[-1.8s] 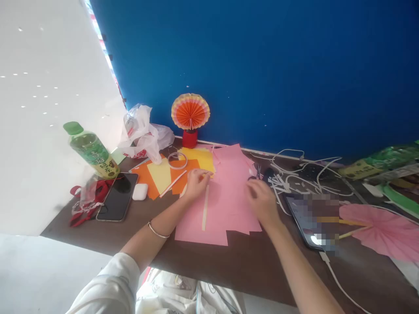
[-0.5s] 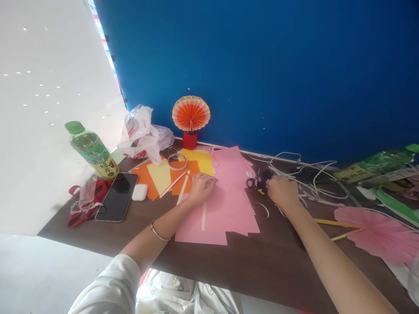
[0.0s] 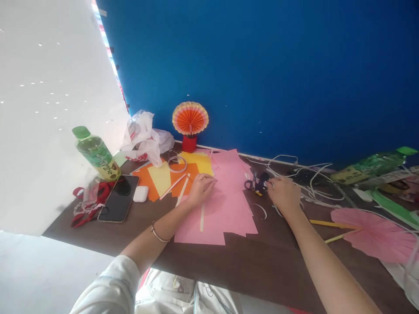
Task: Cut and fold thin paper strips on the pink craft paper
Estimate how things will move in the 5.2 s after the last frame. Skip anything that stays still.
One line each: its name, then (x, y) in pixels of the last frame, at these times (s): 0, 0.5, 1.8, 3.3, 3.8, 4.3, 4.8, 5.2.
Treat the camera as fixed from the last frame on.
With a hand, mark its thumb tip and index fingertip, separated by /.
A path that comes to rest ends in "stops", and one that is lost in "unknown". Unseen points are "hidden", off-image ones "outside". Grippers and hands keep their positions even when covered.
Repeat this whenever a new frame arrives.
pale yellow paper strip: (202, 216) (202, 216) (202, 216) hidden (204, 200) (241, 185) (244, 185) (232, 179)
orange paper strip: hidden hidden hidden (249, 189) (273, 202) stops
left hand: (214, 182)/(217, 183) (230, 202)/(241, 206) (205, 202)/(207, 189) (187, 174)/(181, 174) (212, 178)/(210, 177) (225, 190)/(225, 191) (227, 203)/(233, 204) (224, 197)/(227, 198)
right hand: (269, 182)/(268, 184) (221, 198)/(216, 195) (221, 206)/(213, 204) (249, 190)/(246, 189) (227, 196)/(225, 189) (233, 191)/(232, 190) (236, 191)/(234, 189) (234, 195)/(232, 190)

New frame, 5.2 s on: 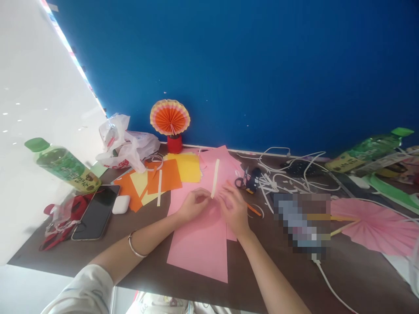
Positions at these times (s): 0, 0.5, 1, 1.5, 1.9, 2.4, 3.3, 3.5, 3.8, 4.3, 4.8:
pale yellow paper strip: (215, 179) (204, 192) (202, 193) (201, 192) (203, 192) (205, 186) (215, 191) (218, 193) (221, 191) (217, 188) (208, 197)
left hand: (210, 199)/(214, 200) (209, 200)/(214, 201) (208, 201)/(213, 201) (207, 200)/(212, 201) (208, 202)/(210, 204) (208, 203)/(212, 205) (213, 211)/(220, 213) (213, 212)/(221, 214) (213, 208)/(220, 212) (214, 204)/(216, 208) (212, 206)/(215, 208)
right hand: (220, 196)/(217, 191) (217, 199)/(211, 198) (218, 199)/(211, 200) (216, 198)/(213, 200) (224, 195)/(221, 195) (251, 188)/(247, 189) (220, 195)/(219, 190) (220, 195)/(222, 191) (219, 196)/(224, 192) (220, 199)/(219, 197) (218, 204)/(212, 205)

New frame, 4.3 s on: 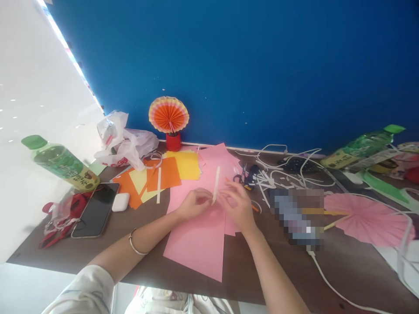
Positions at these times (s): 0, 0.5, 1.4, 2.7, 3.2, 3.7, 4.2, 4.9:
pale yellow paper strip: (216, 185) (207, 194) (211, 195) (221, 216) (220, 216) (221, 218) (224, 215) (212, 203)
left hand: (213, 200)/(215, 205) (211, 202)/(215, 204) (199, 198)/(200, 203) (190, 187)/(184, 184) (196, 192)/(186, 187) (199, 198)/(191, 184) (197, 194)/(199, 183) (197, 179)/(203, 182)
right hand: (220, 195)/(218, 193) (217, 200)/(211, 201) (273, 187)/(267, 185) (217, 193)/(218, 192) (216, 193)/(215, 194) (216, 193)/(216, 194) (218, 191)/(217, 190) (202, 182)/(200, 182)

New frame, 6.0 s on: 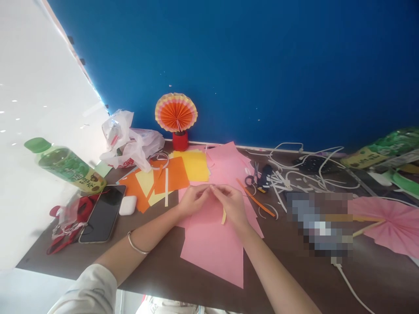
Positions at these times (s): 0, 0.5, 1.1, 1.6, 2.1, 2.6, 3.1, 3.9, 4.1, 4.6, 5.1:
pale yellow paper strip: (224, 212) (225, 216) (230, 223) (212, 188) (213, 188) (211, 186) stops
left hand: (210, 189)/(219, 191) (209, 190)/(215, 196) (206, 190)/(203, 200) (204, 190)/(201, 199) (205, 190)/(207, 200) (208, 183)/(211, 188) (207, 181)/(212, 183) (208, 181)/(213, 184) (208, 180)/(213, 184) (212, 186)/(211, 182) (210, 184)/(209, 182)

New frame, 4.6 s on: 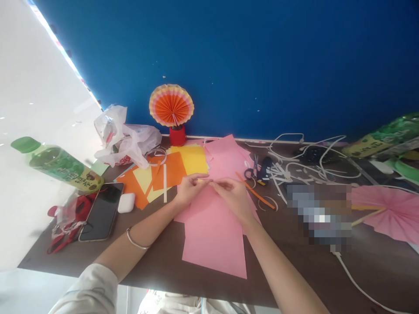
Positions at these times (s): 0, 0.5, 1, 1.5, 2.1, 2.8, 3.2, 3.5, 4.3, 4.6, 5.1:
pale yellow paper strip: (208, 181) (208, 180) (209, 182) (209, 181) (208, 181) (208, 182) (208, 182) (208, 181) (207, 180) (207, 180) (208, 172)
left hand: (210, 180)/(209, 177) (208, 178)/(207, 176) (209, 178)/(207, 176) (208, 178)/(207, 176) (209, 179)/(206, 175) (209, 181)/(207, 176) (210, 181)/(208, 176) (210, 181)/(207, 177) (208, 180)/(204, 177) (208, 179)/(203, 177) (200, 173)/(197, 172)
right hand: (212, 183)/(213, 184) (213, 182)/(214, 185) (215, 184)/(215, 186) (214, 183)/(215, 186) (214, 184)/(214, 185) (215, 184)/(215, 187) (216, 183)/(215, 186) (216, 183)/(215, 186) (217, 183)/(216, 186) (218, 182)/(218, 184) (220, 177)/(224, 174)

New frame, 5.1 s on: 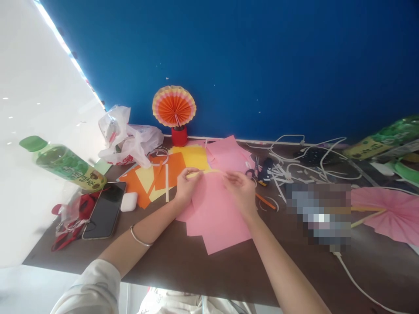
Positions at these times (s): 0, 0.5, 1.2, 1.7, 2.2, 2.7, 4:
pale yellow paper strip: (209, 172) (211, 175) (215, 178) (201, 194) (202, 191) (203, 203) (208, 209)
left hand: (202, 172)/(198, 172) (205, 176)/(202, 171) (212, 202)/(214, 195) (227, 235)/(219, 209) (213, 229)/(209, 205) (196, 216)/(206, 198) (200, 226)/(206, 205)
right hand: (222, 177)/(225, 174) (222, 177)/(221, 179) (220, 178)/(220, 178) (202, 184)/(201, 185) (201, 184)/(201, 185) (202, 186)/(204, 186) (208, 205)/(203, 208)

